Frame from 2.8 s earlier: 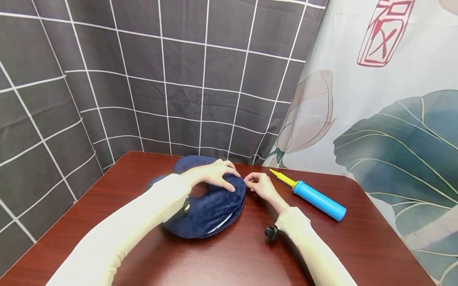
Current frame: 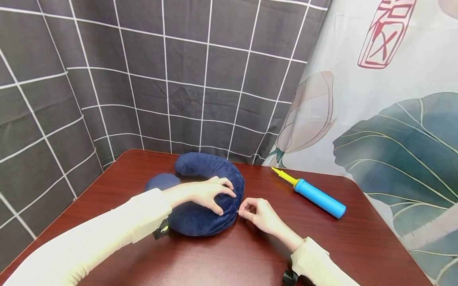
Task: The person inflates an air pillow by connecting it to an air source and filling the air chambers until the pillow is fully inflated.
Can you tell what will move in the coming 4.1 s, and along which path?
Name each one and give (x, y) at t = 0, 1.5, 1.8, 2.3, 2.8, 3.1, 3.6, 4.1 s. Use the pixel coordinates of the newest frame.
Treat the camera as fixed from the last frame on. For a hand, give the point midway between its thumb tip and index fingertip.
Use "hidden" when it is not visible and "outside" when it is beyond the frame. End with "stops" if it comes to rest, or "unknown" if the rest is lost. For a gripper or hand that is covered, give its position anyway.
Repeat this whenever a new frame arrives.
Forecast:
left hand: (231, 207) (232, 211) (233, 211) (234, 204) (237, 199) (237, 198) (217, 194) (187, 195)
right hand: (242, 214) (246, 216) (237, 226) (237, 224) (236, 222) (237, 221) (246, 211) (248, 210)

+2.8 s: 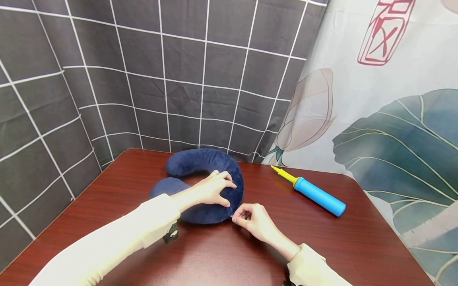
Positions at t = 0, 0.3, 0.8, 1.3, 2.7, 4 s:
navy blue U-shaped neck pillow: (210, 183) (210, 183) (215, 189) (215, 190) (223, 192) (228, 185)
left hand: (236, 198) (236, 197) (216, 193) (186, 194) (221, 205) (228, 199)
right hand: (236, 221) (236, 220) (245, 210) (247, 209) (257, 196) (256, 193)

